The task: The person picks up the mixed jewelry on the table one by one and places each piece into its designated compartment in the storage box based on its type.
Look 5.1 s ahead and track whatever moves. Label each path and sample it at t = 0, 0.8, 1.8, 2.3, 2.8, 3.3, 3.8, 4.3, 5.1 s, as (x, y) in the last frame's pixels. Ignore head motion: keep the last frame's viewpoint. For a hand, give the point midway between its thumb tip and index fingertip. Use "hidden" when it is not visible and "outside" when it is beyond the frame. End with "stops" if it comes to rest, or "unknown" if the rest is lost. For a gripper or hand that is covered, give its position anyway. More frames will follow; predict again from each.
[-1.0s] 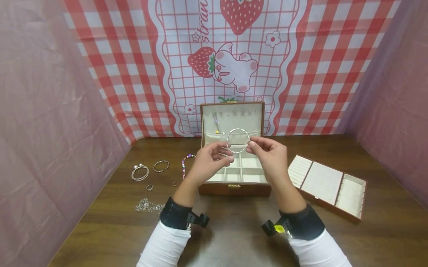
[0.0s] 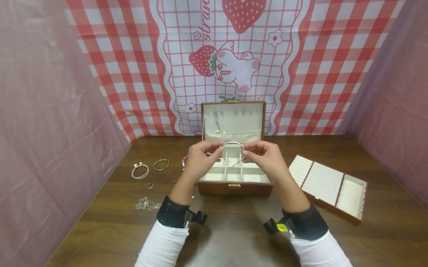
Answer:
silver bangle: (232, 154) (234, 154) (227, 148) (220, 142) (217, 147) (218, 151) (214, 159) (215, 160) (216, 162)
left hand: (228, 147) (230, 149) (222, 145) (216, 138) (215, 141) (217, 145) (212, 148) (215, 148) (217, 147)
right hand: (246, 149) (248, 149) (269, 142) (271, 147) (269, 155) (269, 159) stops

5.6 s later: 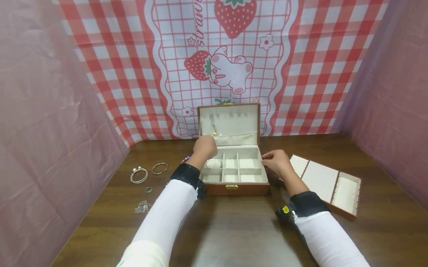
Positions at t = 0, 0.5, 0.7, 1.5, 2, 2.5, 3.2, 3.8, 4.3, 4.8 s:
small thin ring: hidden hidden hidden (173, 185) (173, 185) hidden hidden hidden (182, 181) (213, 168)
left hand: (215, 151) (214, 160) (207, 165) (166, 164) (155, 167) (154, 168) (154, 167) (156, 167) (164, 165) (197, 158)
right hand: (265, 159) (266, 159) (266, 159) (253, 155) (196, 171) (176, 189) (178, 188) (175, 189) (188, 179) (216, 169)

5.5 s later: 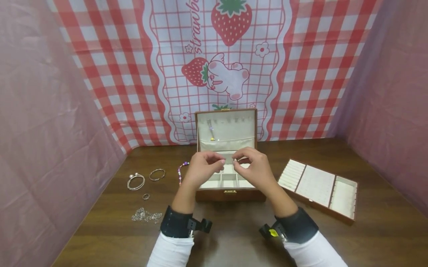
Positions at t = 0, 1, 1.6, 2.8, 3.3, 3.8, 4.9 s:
small thin ring: (235, 160) (229, 161) (234, 165) (290, 173) (293, 181) (296, 187) (297, 190)
brown jewelry tray with cream lining: (316, 187) (316, 187) (316, 187) (316, 188) (321, 187) hidden (325, 188)
left hand: (229, 160) (231, 161) (238, 163) (289, 187) (292, 196) unknown
right hand: (237, 159) (237, 159) (239, 163) (293, 171) (295, 180) (299, 186) (301, 188)

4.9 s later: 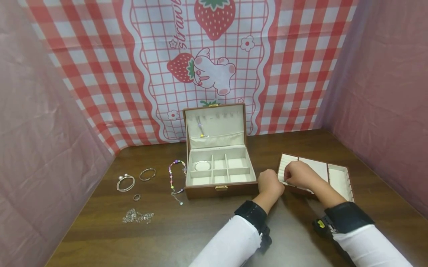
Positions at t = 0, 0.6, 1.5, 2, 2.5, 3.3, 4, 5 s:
left hand: (281, 184) (283, 185) (260, 171) (215, 170) (175, 168) (153, 171) (139, 171) (136, 171)
right hand: (291, 179) (289, 172) (260, 168) (247, 176) (238, 181) (196, 191) (157, 194) (148, 201)

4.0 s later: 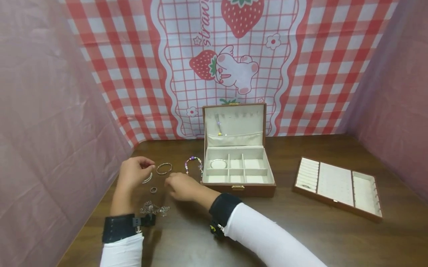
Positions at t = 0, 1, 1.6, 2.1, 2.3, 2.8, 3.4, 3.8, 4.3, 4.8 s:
small silver ring: (153, 190) hidden hidden hidden hidden (195, 188) (231, 186) (248, 178) (269, 170) (288, 167)
left hand: (158, 165) (155, 165) (158, 165) (160, 166) (162, 166) (167, 167) (198, 167) (218, 164) (247, 166) (277, 173)
right hand: (174, 188) (164, 195) (173, 193) (180, 190) (185, 189) (200, 190) (233, 187) (250, 179) (272, 169) (290, 165)

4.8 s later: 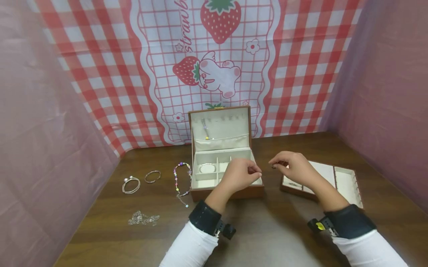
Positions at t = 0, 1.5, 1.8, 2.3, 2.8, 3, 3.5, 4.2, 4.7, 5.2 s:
small silver ring: (274, 166) (292, 179) stops
left hand: (264, 173) (287, 183) stops
right hand: (275, 165) (295, 178) stops

